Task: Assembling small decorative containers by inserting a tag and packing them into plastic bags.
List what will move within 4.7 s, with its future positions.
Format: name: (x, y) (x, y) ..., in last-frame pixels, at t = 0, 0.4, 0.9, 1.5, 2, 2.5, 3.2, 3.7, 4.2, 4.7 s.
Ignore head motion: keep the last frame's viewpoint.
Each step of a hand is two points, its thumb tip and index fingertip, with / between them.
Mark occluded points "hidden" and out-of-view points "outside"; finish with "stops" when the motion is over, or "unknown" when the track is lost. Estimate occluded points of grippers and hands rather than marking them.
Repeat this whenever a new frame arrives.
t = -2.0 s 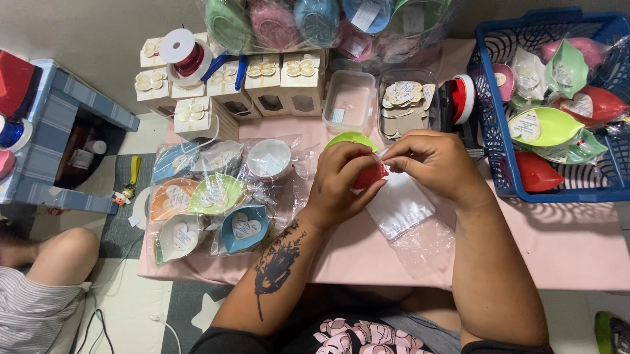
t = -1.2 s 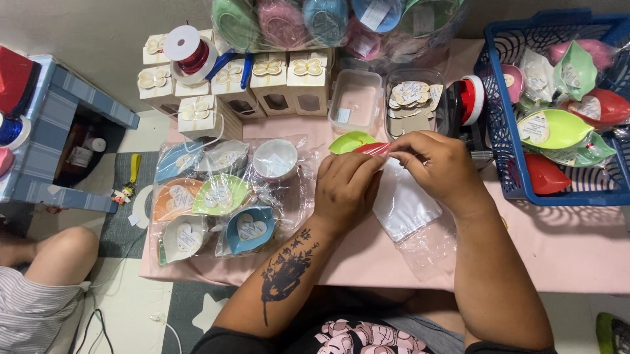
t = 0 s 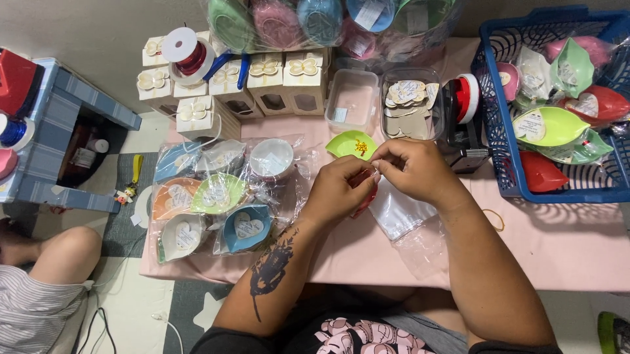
red leaf-shaped dish with tag in clear bag: (365, 200) (360, 210) (351, 222) (349, 221) (351, 220) (361, 197) (369, 193) (366, 197) stops
gold twist tie: hidden hidden hidden hidden (363, 147) (369, 167) stops
left hand: (375, 180)/(376, 175) (374, 190)/(374, 189) (368, 195)/(368, 199) (363, 192)/(364, 198) (364, 191)/(366, 195) (367, 167)/(371, 169) (372, 170)/(373, 175) (368, 165)/(369, 174) stops
right hand: (378, 164)/(372, 162) (378, 173)/(373, 171) (381, 154)/(378, 152) (365, 139)/(364, 141) (367, 141)/(371, 142) (374, 167)/(375, 171) (380, 172)/(383, 173) (378, 175)/(381, 176) (375, 177)/(373, 154) (375, 173)/(373, 160)

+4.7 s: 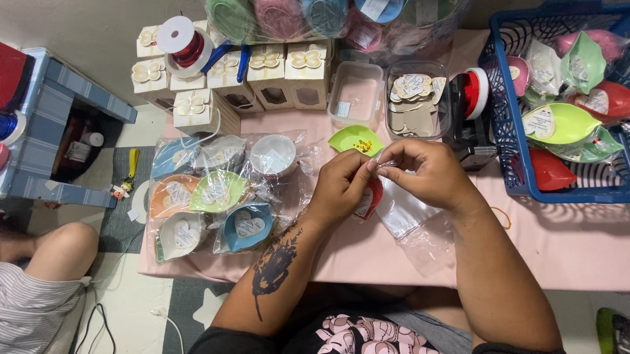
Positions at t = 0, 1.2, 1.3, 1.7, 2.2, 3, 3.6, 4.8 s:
red leaf-shaped dish with tag in clear bag: (369, 199) (368, 196) (369, 199) (369, 201) (368, 204) (372, 181) (372, 181) (371, 187)
left hand: (372, 162)/(375, 174) (370, 162)/(376, 158) (372, 162)/(376, 159) (373, 164)/(378, 162) (377, 166)/(380, 163) (374, 164)/(377, 161) stops
right hand: (379, 170)/(378, 157) (380, 159)/(380, 152) (380, 161)/(379, 152) (385, 167)/(384, 141) (387, 166)/(384, 142) (381, 161)/(378, 155) (379, 160)/(380, 158) (380, 155)/(378, 153)

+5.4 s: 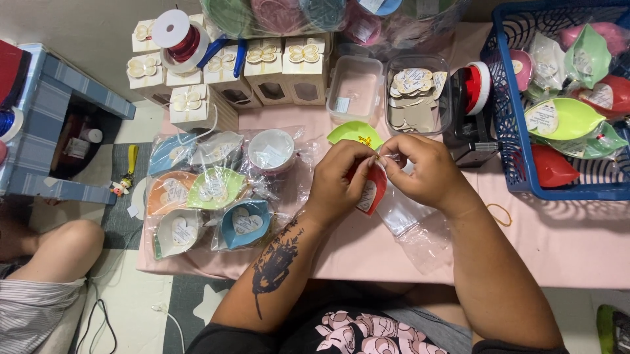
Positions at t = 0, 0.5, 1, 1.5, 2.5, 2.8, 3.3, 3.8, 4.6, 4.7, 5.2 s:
red leaf-shaped dish with tag in clear bag: (371, 190) (370, 188) (373, 185) (380, 179) (381, 185) (374, 180) (384, 154) (595, 71) (582, 85) stops
gold twist tie: (377, 154) (375, 156) (376, 154) (382, 152) (385, 155) (381, 152) (415, 131) hidden hidden hidden hidden
left hand: (369, 159)/(375, 155) (367, 157)/(372, 155) (367, 157)/(372, 154) (381, 163)/(384, 160) (380, 166)/(386, 162) (378, 164)/(374, 154) (362, 164)/(350, 129) (377, 163)/(375, 142) (401, 205)/(386, 192) (402, 207)/(385, 193) (402, 202)/(384, 193)
right hand: (383, 159)/(382, 155) (379, 158)/(377, 152) (380, 156)/(380, 152) (389, 148)/(385, 145) (390, 148)/(390, 156) (385, 152)/(383, 145) (418, 127)/(415, 128) outside (460, 248)/(452, 247) (449, 245)/(442, 241) (419, 226)/(429, 231)

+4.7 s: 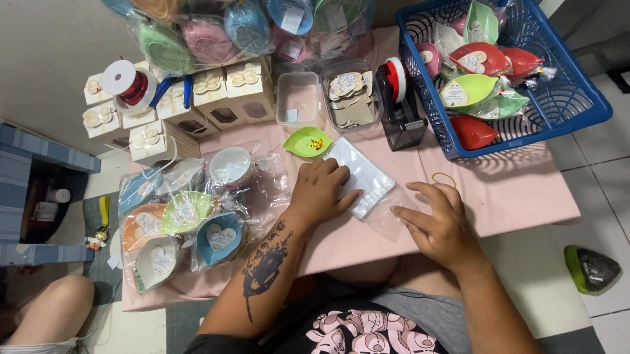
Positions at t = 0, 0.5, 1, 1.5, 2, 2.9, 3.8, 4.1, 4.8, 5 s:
clear plastic bag: (362, 178) (359, 177) (392, 210) (366, 170) (338, 152) (315, 141) (306, 140) (307, 139) (319, 152) (320, 153)
left hand: (359, 192)/(343, 183) (358, 187)/(342, 184) (354, 187)/(339, 182) (364, 194)/(365, 170) (327, 147)/(328, 147) (328, 148)/(323, 141) (314, 144)/(311, 132) (310, 144)/(311, 132) (309, 143)/(316, 135) (309, 144)/(316, 137)
right hand: (403, 215)/(397, 213) (376, 205)/(386, 207) (410, 198)/(410, 198) (353, 139)/(350, 128) (343, 147)/(343, 116) (340, 144)/(334, 140) (343, 148)/(342, 135) (344, 144)/(341, 138) (347, 145)/(334, 132) (351, 139)/(333, 132)

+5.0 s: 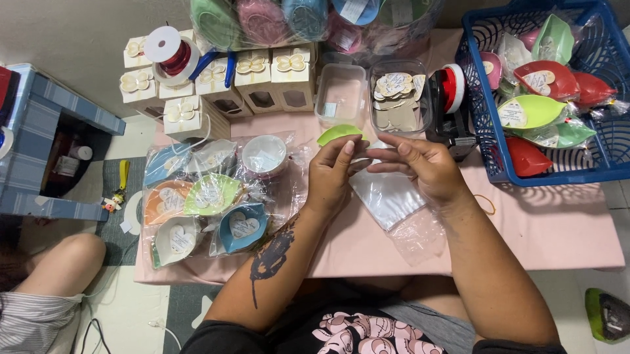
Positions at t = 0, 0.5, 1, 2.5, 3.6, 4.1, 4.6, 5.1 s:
red leaf-shaped dish: (529, 157) (529, 157) (529, 157) (529, 157) (516, 153) (545, 133) (460, 142) (399, 159)
clear plastic bag: (358, 154) (350, 154) (349, 149) (354, 148) (363, 156) (364, 155) (352, 150) (341, 145)
left hand: (349, 143)/(357, 136) (336, 158)/(338, 116) (331, 144)/(352, 118) (348, 153)/(354, 120) (364, 154)/(361, 125) (366, 155)/(362, 125) (358, 148)/(348, 121) (347, 140)/(328, 116)
right hand: (399, 146)/(379, 135) (365, 183)/(348, 162) (346, 206)/(333, 170) (357, 187)/(341, 165) (523, 157)/(508, 157) (559, 110)/(571, 106) (492, 124)/(486, 116) (430, 160)/(430, 167)

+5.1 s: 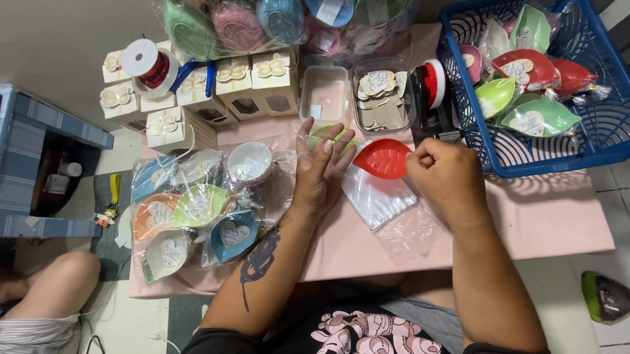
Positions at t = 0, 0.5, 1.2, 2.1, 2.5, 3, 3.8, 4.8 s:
red leaf-shaped dish: (383, 158) (353, 157) (375, 154) (370, 156) (370, 165) (343, 157) (330, 152) (342, 150)
clear plastic bag: (325, 148) (345, 154) (370, 156) (371, 159) (371, 165) (357, 152) (345, 145) (350, 145)
heart-shaped paper tag: hidden hidden hidden hidden hidden (376, 81) (376, 81) (384, 115)
left hand: (330, 143)/(311, 119) (359, 154)/(334, 120) (349, 148)/(343, 124) (349, 149)/(353, 140) (357, 154)/(363, 142) (327, 140)/(336, 131) (310, 136)/(324, 125) (319, 137)/(332, 125)
right hand: (415, 157)/(415, 165) (389, 147)/(376, 161) (408, 136)/(401, 135) (399, 142)/(408, 129) (394, 145)/(394, 139) (419, 119)/(406, 116) (393, 105)/(395, 120) (396, 100)/(400, 93)

